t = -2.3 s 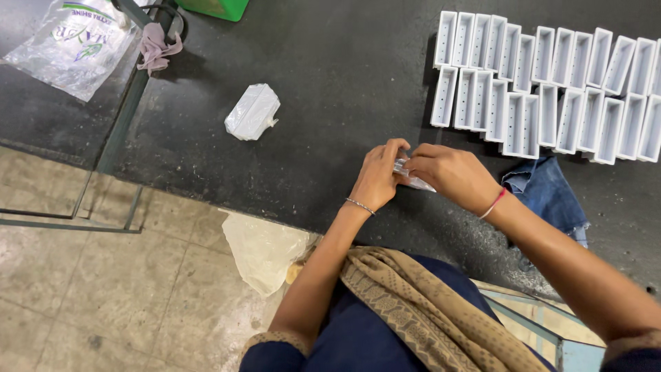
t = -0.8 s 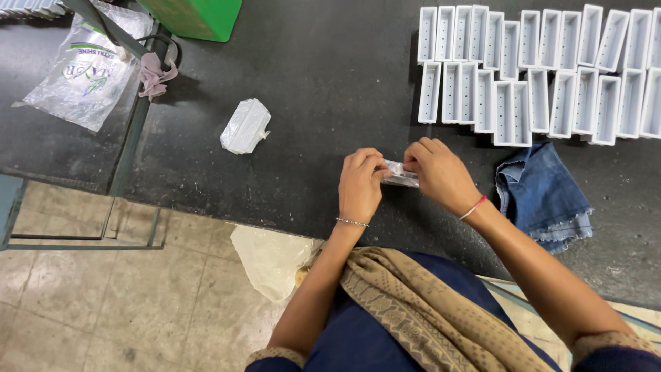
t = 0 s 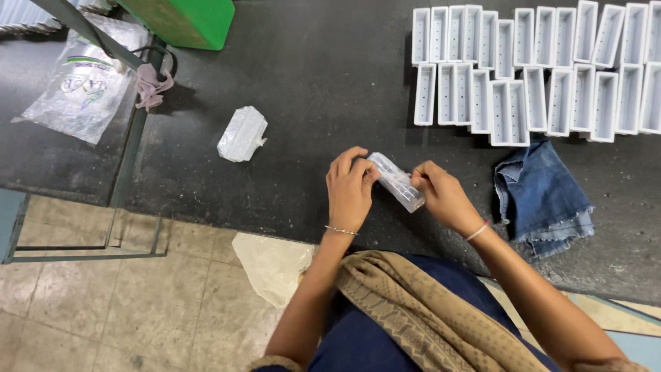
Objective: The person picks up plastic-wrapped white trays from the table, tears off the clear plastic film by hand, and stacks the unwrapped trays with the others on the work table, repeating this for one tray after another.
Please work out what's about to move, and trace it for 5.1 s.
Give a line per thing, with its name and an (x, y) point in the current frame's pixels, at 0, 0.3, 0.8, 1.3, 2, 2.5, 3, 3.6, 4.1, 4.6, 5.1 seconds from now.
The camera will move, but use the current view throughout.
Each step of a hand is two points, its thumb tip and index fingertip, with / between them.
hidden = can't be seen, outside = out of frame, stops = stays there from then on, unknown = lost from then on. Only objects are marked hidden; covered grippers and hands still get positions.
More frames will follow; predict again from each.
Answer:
white plastic tray: (398, 180) (399, 186) (393, 183) (393, 186) (383, 184) (375, 178) (380, 176) (385, 175) (382, 169) (375, 168) (383, 175)
white plastic tray: (393, 186) (397, 193) (388, 187) (389, 191) (378, 185) (375, 183) (381, 185) (384, 184) (383, 179) (377, 176) (386, 182)
clear plastic film: (396, 182) (398, 187) (391, 184) (391, 186) (381, 183) (374, 178) (383, 177) (385, 175) (387, 171) (381, 169) (385, 177)
left hand: (378, 171)/(373, 170) (391, 180)/(386, 180) (379, 175)/(374, 174) (381, 176)/(380, 171) (388, 204)/(370, 195) (368, 191)/(363, 175) (364, 176)/(361, 174) (377, 173)/(373, 167) (352, 175)/(370, 165) (353, 178)/(347, 172) (375, 191)/(370, 182)
right hand: (417, 181)/(418, 180) (411, 180)/(415, 179) (409, 182)/(410, 187) (397, 185)/(396, 176) (402, 178)/(390, 160) (390, 183)/(389, 179) (402, 186)/(409, 179) (390, 179)/(394, 169) (418, 161)/(416, 149) (430, 162)/(420, 156) (386, 166)/(381, 164)

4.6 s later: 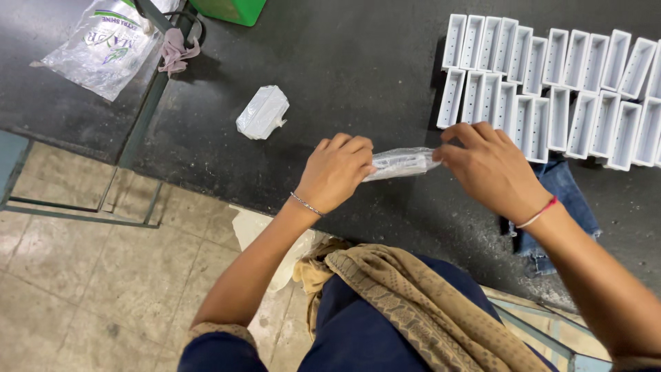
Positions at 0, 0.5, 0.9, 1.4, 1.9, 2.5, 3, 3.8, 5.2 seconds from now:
white plastic tray: (397, 161) (401, 171) (395, 165) (376, 162) (406, 142) (392, 117) (438, 96) stops
white plastic tray: (396, 170) (402, 178) (396, 175) (373, 172) (358, 170) (292, 181) (331, 173) (353, 173) (415, 107)
clear plastic film: (401, 163) (402, 173) (397, 161) (382, 151) (366, 153) (295, 159) (349, 156) (362, 173) (223, 239)
left hand: (372, 169)/(367, 162) (390, 186)/(385, 177) (373, 191)/(373, 174) (338, 171)/(334, 137) (339, 174)/(332, 157) (266, 174)/(273, 163) (299, 153)/(312, 148) (325, 151)/(333, 151) (218, 245)/(214, 239)
right hand: (451, 163)/(441, 157) (406, 162)/(401, 159) (420, 171)/(410, 142) (383, 167)/(377, 158) (416, 142)/(432, 117) (393, 134)/(394, 112) (399, 105)/(401, 87) (350, 181)/(356, 158) (389, 121)/(392, 105)

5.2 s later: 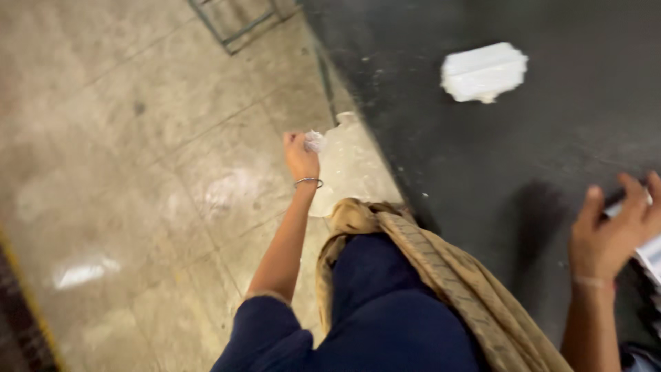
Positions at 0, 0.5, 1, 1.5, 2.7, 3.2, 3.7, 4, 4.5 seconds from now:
white plastic tray: (626, 207) (648, 202) stops
white plastic tray: (486, 83) (486, 83) (486, 83) (480, 87) (561, 288) (561, 300) (563, 302) (567, 302) (560, 307)
white plastic tray: (482, 61) (482, 61) (482, 61) (475, 68) (547, 280) (548, 294) (552, 299) (556, 301) (550, 306)
clear plastic film: (484, 72) (484, 72) (484, 72) (476, 78) (553, 284) (554, 295) (557, 299) (561, 300) (555, 304)
left hand: (306, 142)/(307, 134) (371, 133)/(361, 123) (381, 140)/(375, 131) (373, 154)/(366, 145) (560, 279)/(586, 255) (556, 306)/(581, 283) (563, 303)/(584, 283) (570, 307)/(586, 283) (557, 299)/(571, 285)
right hand: (591, 198)/(617, 189) (541, 238)/(547, 232) (508, 160)/(514, 145) (475, 102)/(519, 82) (568, 299)/(580, 295) outside outside (599, 315)/(612, 303) (581, 310)/(590, 300)

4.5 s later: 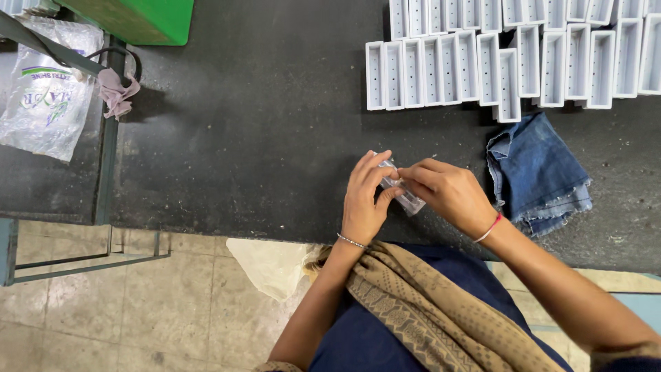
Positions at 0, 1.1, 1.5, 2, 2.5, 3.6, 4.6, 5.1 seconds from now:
white plastic tray: (405, 192) (400, 188) (406, 191) (401, 191) (396, 185) (398, 187) (387, 167) (390, 168)
white plastic tray: (402, 198) (400, 201) (403, 199) (399, 198) (398, 198) (396, 194) (389, 184) (390, 176)
clear plastic film: (403, 193) (399, 191) (404, 192) (400, 193) (396, 187) (397, 189) (387, 176) (390, 170)
left hand: (401, 189)/(391, 175) (386, 190)/(392, 175) (398, 188)/(389, 180) (392, 188)/(389, 177) (391, 185)/(390, 180) (404, 192)/(393, 179) (382, 199)/(382, 190) (381, 173)/(376, 164)
right hand: (407, 184)/(403, 173) (394, 187)/(404, 180) (406, 184)/(402, 176) (399, 192)/(405, 181) (395, 188)/(405, 175) (406, 176)/(403, 175) (408, 193)/(407, 188) (407, 165)/(408, 155)

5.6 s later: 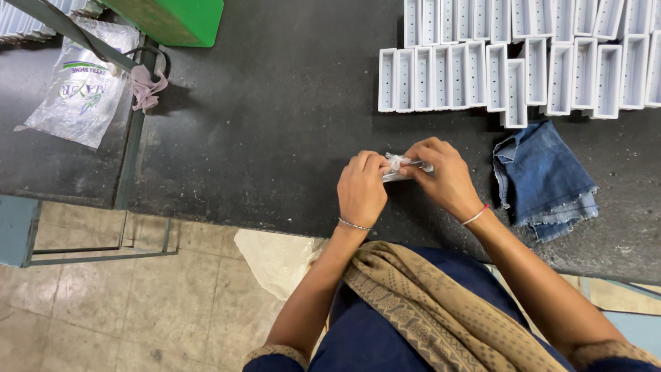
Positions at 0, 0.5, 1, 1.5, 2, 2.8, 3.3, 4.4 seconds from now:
white plastic tray: (403, 165) (339, 153) (386, 178) (385, 180) (393, 179) (382, 172) (391, 175) (391, 161)
white plastic tray: (397, 175) (338, 164) (382, 184) (382, 187) (386, 180) (384, 181) (391, 181) (389, 167)
clear plastic film: (399, 167) (337, 157) (384, 178) (383, 180) (390, 177) (382, 175) (391, 178) (389, 162)
left hand: (387, 168)/(385, 165) (307, 156)/(309, 152) (362, 164)/(367, 159) (387, 170)/(380, 167) (372, 163)/(376, 161) (378, 162)/(379, 156) (384, 168)/(384, 166) (375, 176)/(367, 162)
right hand: (404, 171)/(410, 159) (478, 148)/(480, 148) (386, 180)/(390, 162) (406, 169)/(408, 167) (406, 174)/(404, 192) (395, 169)/(400, 166) (396, 166)/(399, 164) (405, 163)/(407, 162)

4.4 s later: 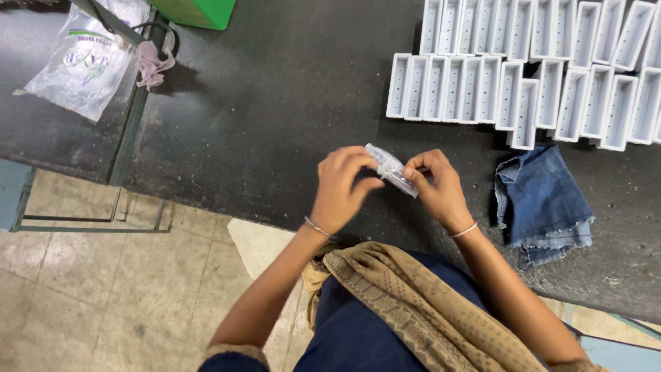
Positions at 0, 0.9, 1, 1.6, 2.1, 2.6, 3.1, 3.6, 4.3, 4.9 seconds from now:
white plastic tray: (393, 168) (398, 175) (399, 174) (394, 183) (401, 187) (391, 171) (393, 173) (383, 173) (435, 205) (492, 215)
white plastic tray: (390, 175) (397, 185) (398, 183) (393, 191) (401, 194) (392, 182) (391, 189) (380, 186) (411, 196) (443, 193)
clear plastic film: (391, 169) (398, 179) (398, 178) (401, 186) (401, 186) (400, 173) (396, 171) (394, 175) (450, 206) (477, 197)
left hand: (376, 183)/(370, 168) (381, 171)/(380, 176) (384, 177)/(382, 178) (390, 187)/(387, 175) (396, 183)/(395, 182) (371, 174)/(365, 168) (376, 186)/(379, 187) (373, 198)/(362, 163) (413, 188)/(416, 173) (446, 177)/(446, 165)
right hand: (407, 172)/(409, 171) (410, 165)/(414, 163) (408, 165)/(415, 162) (413, 170)/(413, 163) (406, 189)/(407, 178) (438, 173)/(445, 163) (401, 192)/(389, 176) (406, 207)/(391, 144) (444, 206)/(453, 187) (502, 217)/(510, 200)

